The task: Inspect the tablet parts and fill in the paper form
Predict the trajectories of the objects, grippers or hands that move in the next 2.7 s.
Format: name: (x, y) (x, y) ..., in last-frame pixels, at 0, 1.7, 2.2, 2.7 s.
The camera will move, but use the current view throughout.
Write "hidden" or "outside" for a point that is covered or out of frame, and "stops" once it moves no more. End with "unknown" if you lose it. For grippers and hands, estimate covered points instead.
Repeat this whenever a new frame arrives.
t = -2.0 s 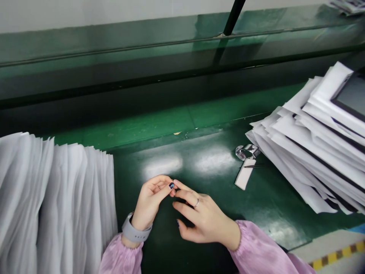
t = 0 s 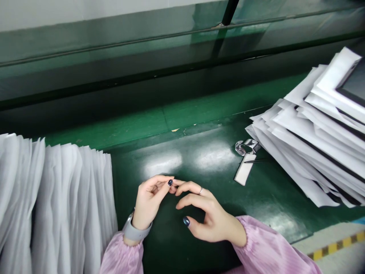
dark gray tablet back cover with white foam sheet: (354, 84) outside (310, 223) (161, 225)

